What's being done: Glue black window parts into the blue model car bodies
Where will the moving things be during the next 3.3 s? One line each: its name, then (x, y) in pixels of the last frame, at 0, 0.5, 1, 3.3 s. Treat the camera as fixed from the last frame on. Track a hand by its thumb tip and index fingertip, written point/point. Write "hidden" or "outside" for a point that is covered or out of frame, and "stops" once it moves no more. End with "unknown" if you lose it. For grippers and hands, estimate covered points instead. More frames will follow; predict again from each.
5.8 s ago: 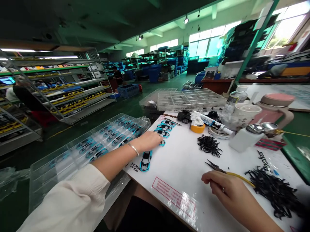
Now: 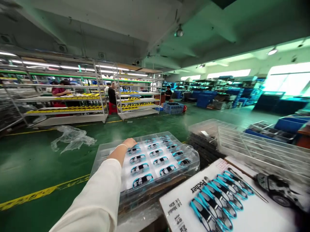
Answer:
blue model car body: (134, 150) (137, 138) (234, 208) (280, 216)
left hand: (140, 143)/(138, 142) (140, 139)/(138, 137) (248, 213)/(235, 207) (189, 146)/(182, 150)

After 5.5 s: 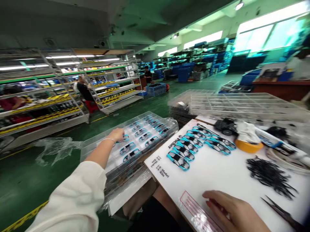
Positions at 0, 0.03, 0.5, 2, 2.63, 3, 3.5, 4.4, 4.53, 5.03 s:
blue model car body: (123, 137) (123, 136) (195, 136) (216, 154) stops
blue model car body: (128, 148) (128, 148) (128, 148) hidden (126, 148) (132, 129) (219, 168) (217, 170) (218, 170) (218, 175)
left hand: (128, 135)/(126, 134) (128, 134)/(126, 133) (199, 136)/(192, 139) (173, 129)/(178, 128) (131, 144)/(129, 142) (136, 132)/(135, 127) (214, 170)/(210, 166) (210, 169)/(209, 167) (212, 168)/(210, 166) (205, 175)/(207, 171)

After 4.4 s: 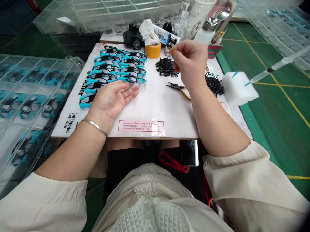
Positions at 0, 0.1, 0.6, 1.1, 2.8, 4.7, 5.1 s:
blue model car body: (133, 82) (134, 81) (135, 86) (136, 88) (131, 87) (151, 55) (165, 82)
left hand: (128, 86)/(126, 84) (129, 83)/(127, 83) (125, 94)/(126, 89) (135, 98)/(133, 84) (47, 161)/(42, 164) (156, 62)/(151, 60) (171, 87)/(164, 81)
right hand: (174, 54)/(170, 55) (172, 56)/(168, 57) (165, 57)/(162, 59) (167, 55)/(162, 59) (145, 91)/(142, 91) (239, 43)/(231, 36) (274, 64)/outside

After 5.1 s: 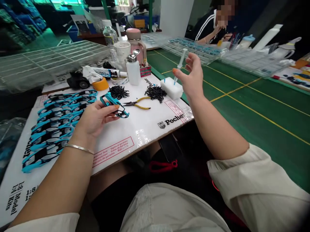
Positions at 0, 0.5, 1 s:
clear glue syringe: (180, 64) (176, 69) (181, 69)
left hand: (120, 107)/(115, 105) (118, 111)/(108, 108) (122, 113)/(109, 94)
right hand: (175, 70)/(187, 52) (173, 83)/(175, 68) (175, 77)/(173, 77)

